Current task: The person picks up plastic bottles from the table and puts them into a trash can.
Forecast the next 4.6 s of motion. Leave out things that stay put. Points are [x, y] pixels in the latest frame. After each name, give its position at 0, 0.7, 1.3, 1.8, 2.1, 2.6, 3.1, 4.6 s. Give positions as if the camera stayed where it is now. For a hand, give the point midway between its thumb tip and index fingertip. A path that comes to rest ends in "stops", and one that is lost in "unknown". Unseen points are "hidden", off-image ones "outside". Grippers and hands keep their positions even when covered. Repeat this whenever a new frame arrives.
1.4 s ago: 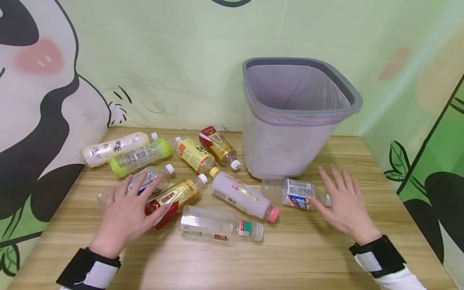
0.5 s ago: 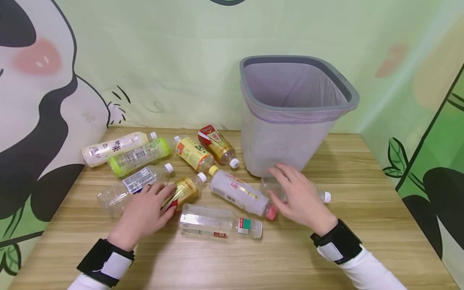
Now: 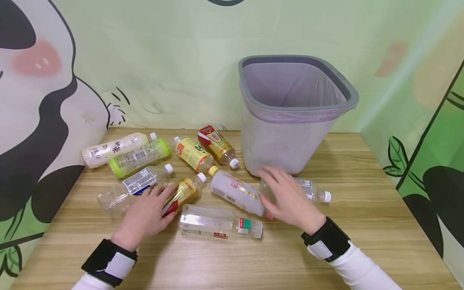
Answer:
gold and red labeled bottle: [178, 196] [179, 185] [211, 164] [228, 167] [236, 169] [238, 167] [246, 146] [268, 72]
left hand: [179, 194] [179, 183] [206, 163] [220, 167] [223, 172] [219, 169] [216, 166] unknown
right hand: [253, 180] [253, 178] [238, 166] [235, 162] [236, 164] [240, 162] [246, 144] [268, 71]

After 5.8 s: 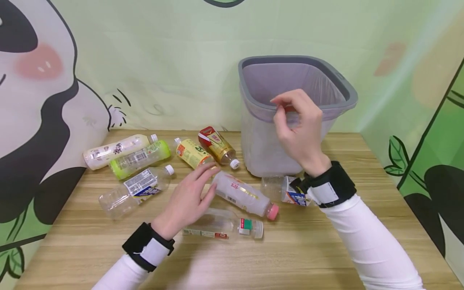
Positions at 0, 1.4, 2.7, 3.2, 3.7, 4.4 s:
clear square bottle with red and green label: [220, 225] [220, 225] [217, 221] [215, 215] [219, 193] [234, 182]
left hand: [217, 175] [206, 206] [203, 209] [200, 195] [201, 164] [206, 149]
right hand: [271, 108] [237, 181] [238, 185] [236, 185] [236, 176] [235, 175]

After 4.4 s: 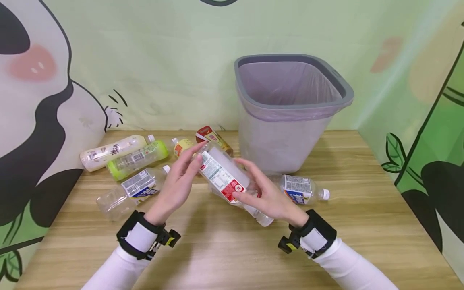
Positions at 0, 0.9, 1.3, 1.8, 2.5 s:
clear square bottle with red and green label: [231, 181] [239, 158] [249, 138] [254, 95] hidden
right hand: [232, 175] [244, 160] [249, 142] [254, 107] unknown

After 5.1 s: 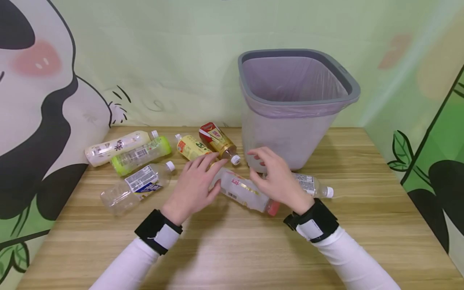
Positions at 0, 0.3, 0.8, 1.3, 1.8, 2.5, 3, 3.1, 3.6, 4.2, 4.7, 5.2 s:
clear bottle with blue and white label: [138, 186] [138, 186] [138, 186] [138, 186] [138, 186] [138, 186] [138, 186] [138, 186] [150, 188] [164, 190] [175, 180] [196, 167]
left hand: [222, 168] [218, 171] [202, 173] [185, 174] [160, 170] [143, 175] [143, 180] [144, 181] [154, 183] [167, 184] [173, 176] [189, 165]
right hand: [245, 160] [239, 166] [221, 169] [208, 168] [200, 167] [196, 169] [197, 170] [197, 170] [198, 170] [209, 170] [214, 168] [218, 167]

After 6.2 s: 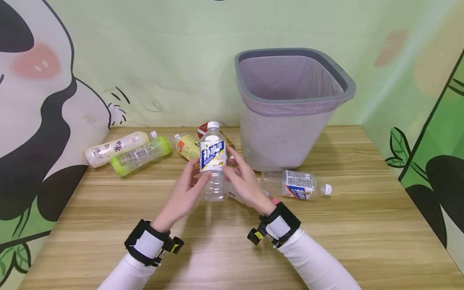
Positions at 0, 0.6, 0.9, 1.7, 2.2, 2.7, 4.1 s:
clear bottle with blue and white label: [213, 162] [220, 168] [221, 167] [227, 160] [227, 152] [228, 125] [279, 55]
left hand: [206, 163] [211, 170] [211, 171] [208, 168] [208, 163] [210, 162] [249, 127]
right hand: [224, 156] [224, 156] [223, 159] [227, 157] [226, 152] [228, 130] [277, 54]

